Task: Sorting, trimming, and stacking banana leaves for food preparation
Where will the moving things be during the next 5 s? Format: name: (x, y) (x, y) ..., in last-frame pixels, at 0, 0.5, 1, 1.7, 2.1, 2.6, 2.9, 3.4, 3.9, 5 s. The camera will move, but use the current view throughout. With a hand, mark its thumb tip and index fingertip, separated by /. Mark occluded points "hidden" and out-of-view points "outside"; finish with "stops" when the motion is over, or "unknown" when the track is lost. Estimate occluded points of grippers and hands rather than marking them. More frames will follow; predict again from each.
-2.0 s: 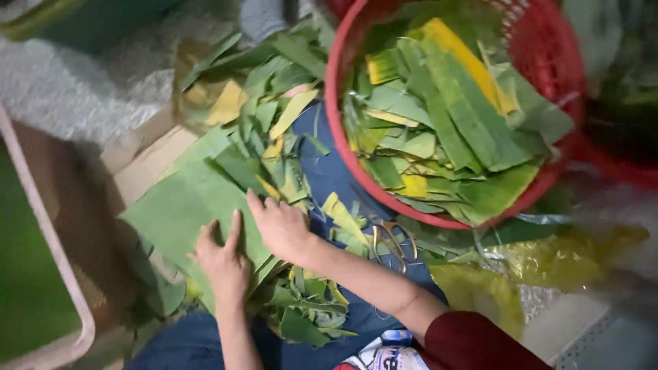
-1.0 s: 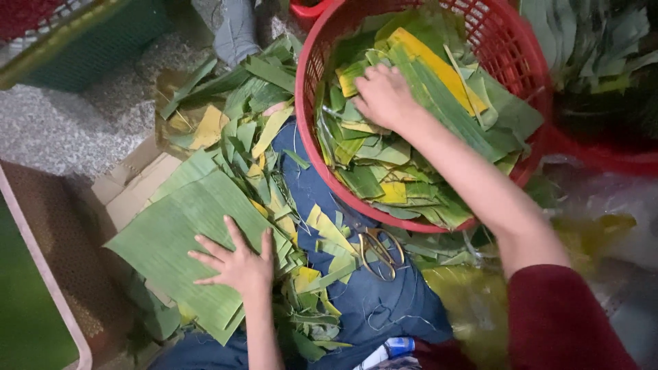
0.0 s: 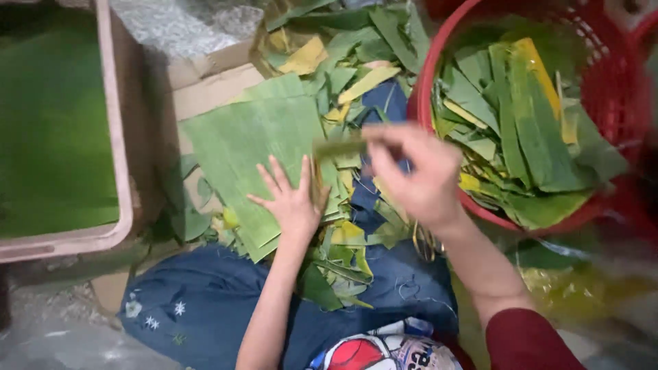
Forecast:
green leaf strip with yellow streaks: hidden hidden hidden hidden hidden hidden hidden (371, 183) (408, 194) (375, 267)
wide pale green leaf strip: (540, 128) (539, 115) (561, 147) hidden hidden hidden hidden hidden hidden hidden
long yellow leaf strip: (540, 77) (540, 77) (511, 91) (484, 104) (520, 80) (458, 75) (481, 57) (503, 67) stops
narrow pale leaf strip: hidden hidden hidden hidden hidden (481, 121) (466, 137) stops
left hand: (324, 194)/(309, 156) (330, 187)/(306, 157) (327, 188)/(302, 158) (326, 188)/(300, 158) (325, 188)/(301, 160) (325, 188)/(300, 160) (323, 190)/(298, 162) (299, 199)/(294, 175) (348, 280)/(356, 278) (344, 240)/(348, 225)
right hand: (378, 140)/(370, 133) (516, 156)/(535, 143) (567, 149)/(572, 119) (515, 110)/(511, 92) (576, 92)/(570, 77) (495, 90)/(503, 79) (495, 74)/(503, 60) (383, 184)/(385, 192) (424, 198)/(423, 193) (384, 227)/(374, 230)

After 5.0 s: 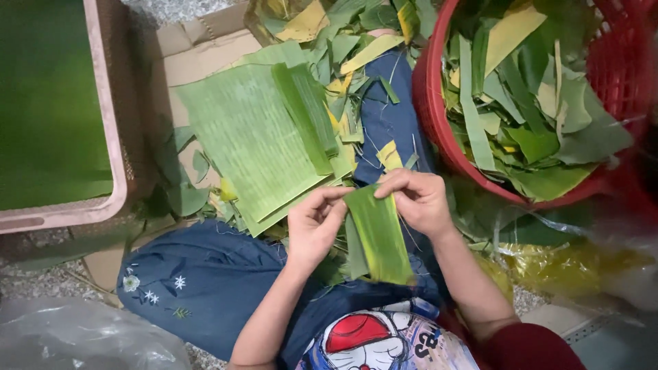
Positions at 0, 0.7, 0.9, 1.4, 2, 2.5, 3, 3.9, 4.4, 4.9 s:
gold-handled scissors: (430, 200) (430, 200) (430, 200) (428, 204) (409, 222) (400, 214) (407, 202) (408, 176) stops
green leaf strip with yellow streaks: (378, 232) (348, 225) (367, 237) (332, 151) (343, 150) (361, 166) (370, 175) (223, 169) (245, 120) (309, 124)
left hand: (347, 205)/(352, 189) (343, 203)/(343, 196) (345, 218)/(345, 213) (294, 182)/(286, 166) (293, 186)/(284, 169) (311, 190)/(306, 177) (324, 193)/(323, 178) (265, 180)/(259, 174) (270, 147)/(254, 122) (281, 160)/(250, 127)
right hand: (389, 192)/(379, 194) (357, 198)/(352, 199) (370, 202)/(370, 206) (422, 211)/(436, 190) (414, 263)/(402, 209) (395, 244)/(385, 195) (398, 212)/(392, 198) (273, 170)/(286, 177) (281, 149)/(282, 141) (389, 132)/(379, 121)

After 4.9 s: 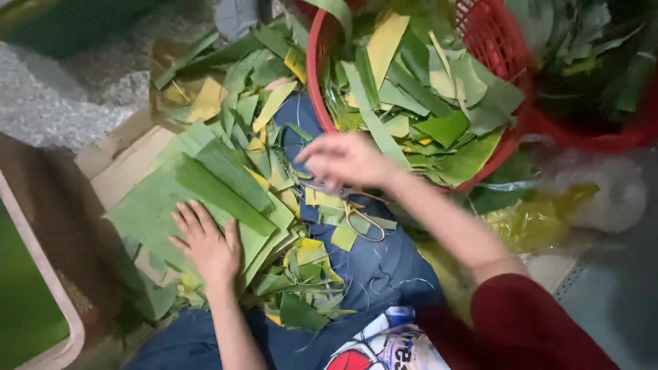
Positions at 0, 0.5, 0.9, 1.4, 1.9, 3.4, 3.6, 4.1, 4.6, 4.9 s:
broad green banana leaf: hidden hidden hidden (381, 58) (194, 202) (206, 188) (208, 190) (199, 192) (182, 198) (188, 198)
torn green leaf section: hidden hidden hidden hidden hidden (264, 162) (265, 155) (255, 146) (230, 201) (230, 191)
narrow pale leaf strip: (372, 115) (372, 115) (389, 76) hidden hidden hidden hidden hidden hidden hidden
left hand: (237, 220)/(197, 202) (234, 219)/(193, 205) (236, 221)/(194, 207) (249, 204)/(220, 184) (254, 225)/(252, 233) (244, 200)/(225, 179) (248, 200)/(231, 178) (273, 208)/(234, 178) (241, 205)/(228, 182) (245, 207)/(229, 184)
right hand: (312, 163)/(301, 156) (392, 99)/(386, 92) (414, 58)/(422, 54) (430, 12)/outside (202, 209)/(212, 191) (267, 188)/(272, 179) (264, 174)/(272, 139) (268, 163)/(262, 125) (239, 194)/(223, 169) (226, 195)/(209, 168)

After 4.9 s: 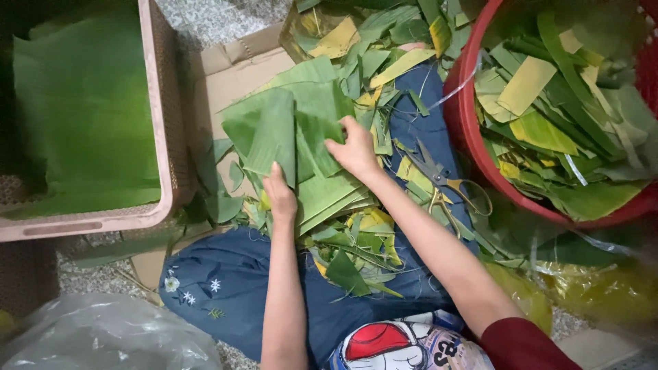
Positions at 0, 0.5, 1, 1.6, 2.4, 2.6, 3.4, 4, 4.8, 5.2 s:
torn green leaf section: (319, 142) (329, 128) hidden hidden hidden hidden hidden hidden hidden hidden
yellow-green striped leaf piece: (542, 134) (542, 134) (542, 134) (518, 124) (451, 212) (443, 207) (405, 246) (393, 243) (283, 137) (283, 137)
left hand: (318, 163)/(311, 135) (325, 170)/(316, 139) (315, 172)/(319, 151) (320, 175)/(312, 143) (390, 250)/(392, 229) (390, 234)/(390, 227) (379, 211)/(380, 193) (371, 212)/(378, 206) (300, 154)/(288, 123) (308, 156)/(300, 134)
right hand: (313, 144)/(309, 113) (330, 142)/(324, 108) (474, 136)/(473, 120) (531, 136)/(534, 130) (486, 176)/(481, 181) (511, 140)/(492, 142) (430, 214)/(420, 206) (440, 209)/(411, 205) (292, 124)/(290, 102) (322, 148)/(301, 127)

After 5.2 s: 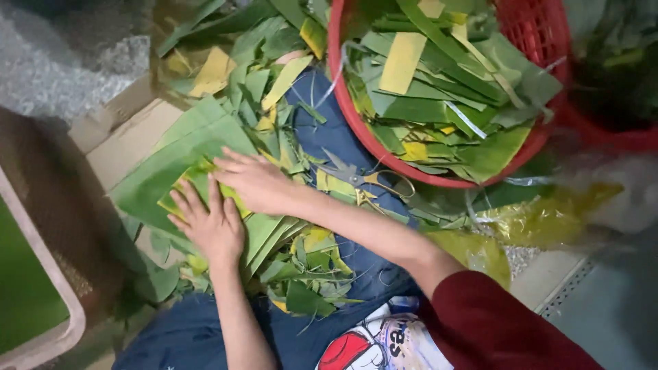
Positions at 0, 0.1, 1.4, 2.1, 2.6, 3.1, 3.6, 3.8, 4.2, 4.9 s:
small dark green leaf piece: hidden hidden (475, 45) (245, 96) (201, 203) (216, 207) (230, 211) (225, 210) (209, 174) (220, 172)
long light green leaf strip: hidden hidden hidden (361, 181) (261, 177) (261, 177) (281, 136) (272, 121) (255, 93) (255, 93)
left hand: (233, 199)/(218, 180) (233, 200)/(216, 176) (233, 205)/(215, 182) (229, 205)/(237, 196) (208, 207)/(207, 197) (206, 207)/(204, 201) (222, 208)/(212, 195) (213, 210)/(199, 193) (198, 207)/(189, 195) (236, 200)/(233, 191)
right hand: (244, 187)/(213, 176) (265, 186)/(235, 179) (492, 43)/(504, 27) (255, 129)/(258, 115) (207, 210)/(209, 207) (231, 215)/(235, 207) (242, 147)/(235, 143) (236, 111)/(238, 82) (233, 200)/(237, 182) (262, 213)/(247, 206)

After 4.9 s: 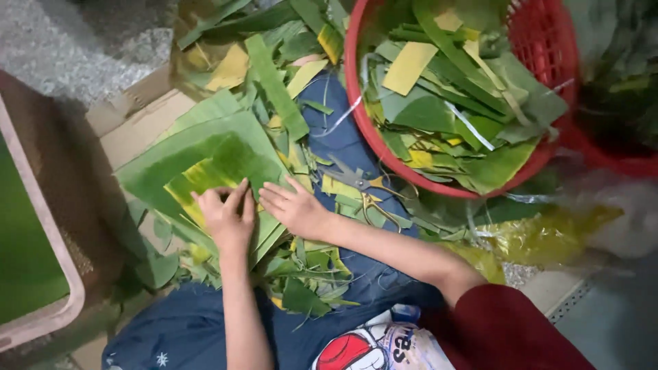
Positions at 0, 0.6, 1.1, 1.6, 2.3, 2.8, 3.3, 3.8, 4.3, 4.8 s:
broad yellow-edged leaf: hidden hidden hidden (519, 43) (457, 40) (306, 70) (187, 204) (202, 193) (212, 169) (212, 178)
broad dark green leaf: hidden hidden hidden (539, 76) (490, 61) (449, 49) (449, 49) (449, 49) (449, 49) (449, 19)
left hand: (249, 191)/(247, 182) (265, 193)/(250, 182) (265, 193)/(248, 180) (266, 193)/(249, 179) (264, 195)/(247, 181) (261, 191)/(244, 179) (272, 200)/(256, 189) (194, 215)/(198, 216) (259, 191)/(252, 167) (254, 190)/(243, 170)
right hand: (274, 207)/(260, 198) (410, 141)/(413, 108) (428, 129)/(428, 105) (582, 13)/outside (418, 96)/(429, 61) (365, 115)/(350, 80) (232, 230)/(210, 209) (248, 214)/(231, 211) (310, 163)/(303, 146) (458, 39)/(464, 50)

